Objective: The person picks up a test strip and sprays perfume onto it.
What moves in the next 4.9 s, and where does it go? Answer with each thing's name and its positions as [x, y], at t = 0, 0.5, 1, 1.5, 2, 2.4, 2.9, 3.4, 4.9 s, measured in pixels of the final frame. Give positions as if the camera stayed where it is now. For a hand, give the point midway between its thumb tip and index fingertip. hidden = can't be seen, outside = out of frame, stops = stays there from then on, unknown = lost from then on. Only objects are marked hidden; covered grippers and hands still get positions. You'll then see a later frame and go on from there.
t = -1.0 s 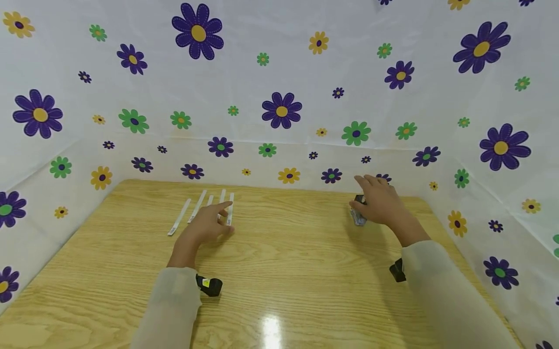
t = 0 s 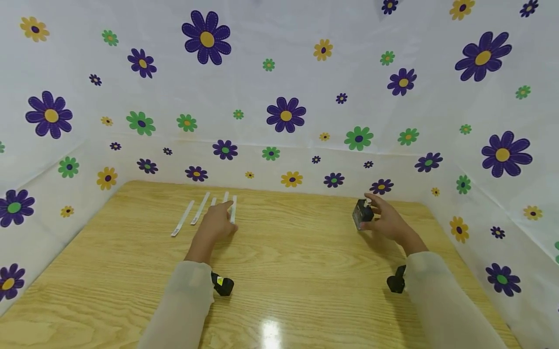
dark perfume bottle: [362, 213] [362, 214] [358, 213] [356, 202] [348, 196] [340, 196] [330, 200] [327, 199] [327, 204]
white paper test strip: [234, 209] [236, 210] [238, 209] [247, 204] [255, 202] [266, 202] [287, 195] [291, 197] [305, 208]
left hand: [237, 212] [237, 212] [236, 213] [241, 210] [253, 203] [265, 202] [280, 206] [284, 209] [296, 219]
right hand: [361, 207] [361, 208] [357, 203] [354, 195] [344, 188] [337, 189] [326, 192] [323, 192] [322, 196]

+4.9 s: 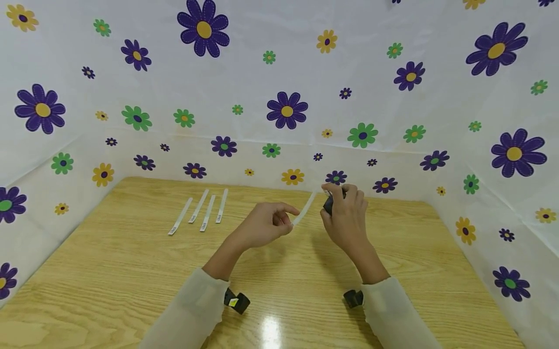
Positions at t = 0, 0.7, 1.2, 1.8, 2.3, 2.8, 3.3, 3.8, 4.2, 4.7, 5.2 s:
dark perfume bottle: [329, 205] [329, 206] [329, 205] [330, 205] [330, 205] [331, 204] [333, 204] [338, 199] [342, 198] [351, 195] [358, 193]
white paper test strip: [306, 207] [305, 210] [307, 209] [308, 208] [309, 209] [310, 209] [305, 209] [302, 201] [304, 203] [317, 207] [321, 209]
left hand: [297, 220] [298, 221] [299, 221] [300, 221] [300, 222] [301, 223] [297, 220] [296, 212] [301, 209] [315, 213] [320, 215]
right hand: [324, 196] [324, 199] [324, 198] [325, 198] [326, 197] [326, 196] [327, 195] [334, 192] [338, 189] [346, 185] [354, 184]

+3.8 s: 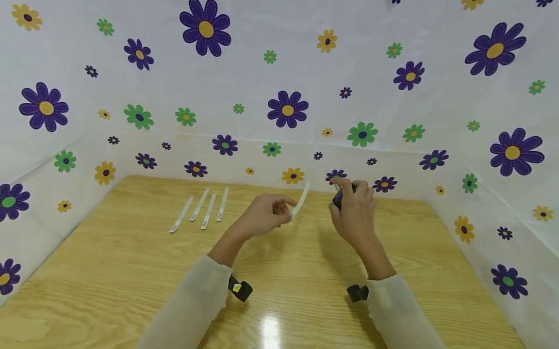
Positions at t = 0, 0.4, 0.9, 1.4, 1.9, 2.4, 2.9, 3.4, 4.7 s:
dark perfume bottle: [338, 198] [342, 196] [351, 193] [358, 191] stops
white paper test strip: [302, 199] [304, 201] [317, 206] [321, 208] [318, 208] [315, 211] stops
left hand: [296, 210] [301, 207] [315, 212] [320, 213] [316, 213] [316, 213] [312, 213] [306, 209] [260, 203]
right hand: [334, 190] [338, 188] [346, 184] [354, 182] stops

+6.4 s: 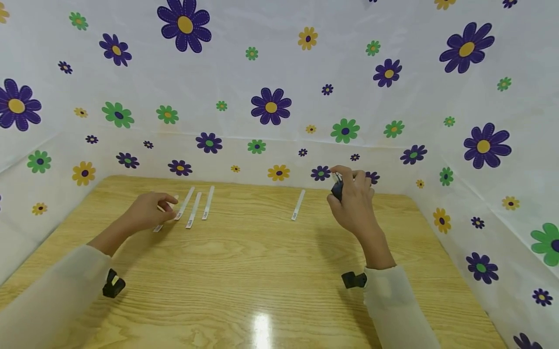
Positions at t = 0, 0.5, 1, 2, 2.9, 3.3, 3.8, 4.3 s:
white paper test strip: [162, 222] [162, 222] [167, 213] [172, 210] [201, 199] [222, 198] [245, 203] [269, 207]
left hand: [182, 209] [173, 214] [171, 216] [173, 213] [201, 205] [219, 205] [242, 209] [264, 215]

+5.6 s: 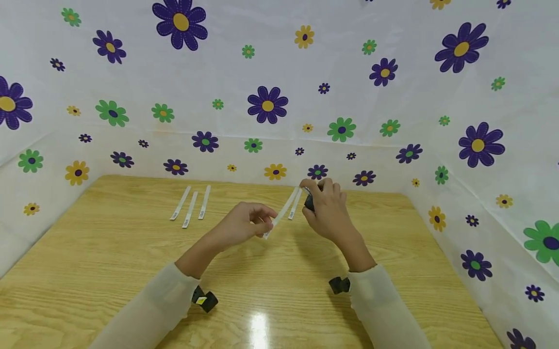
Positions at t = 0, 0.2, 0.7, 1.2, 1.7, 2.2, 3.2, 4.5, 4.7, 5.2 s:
left hand: [277, 221] [277, 221] [277, 221] [276, 220] [275, 220] [275, 220] [273, 219] [279, 208] stops
right hand: [304, 195] [303, 196] [303, 196] [301, 195] [301, 196] [300, 196] [300, 195] [304, 186] stops

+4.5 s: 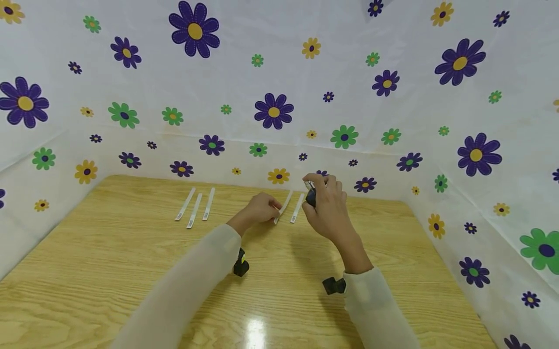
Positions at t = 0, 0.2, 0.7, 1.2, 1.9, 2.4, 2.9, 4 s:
left hand: [282, 212] [283, 211] [283, 212] [281, 211] [265, 205] [249, 204] [227, 205] [188, 209]

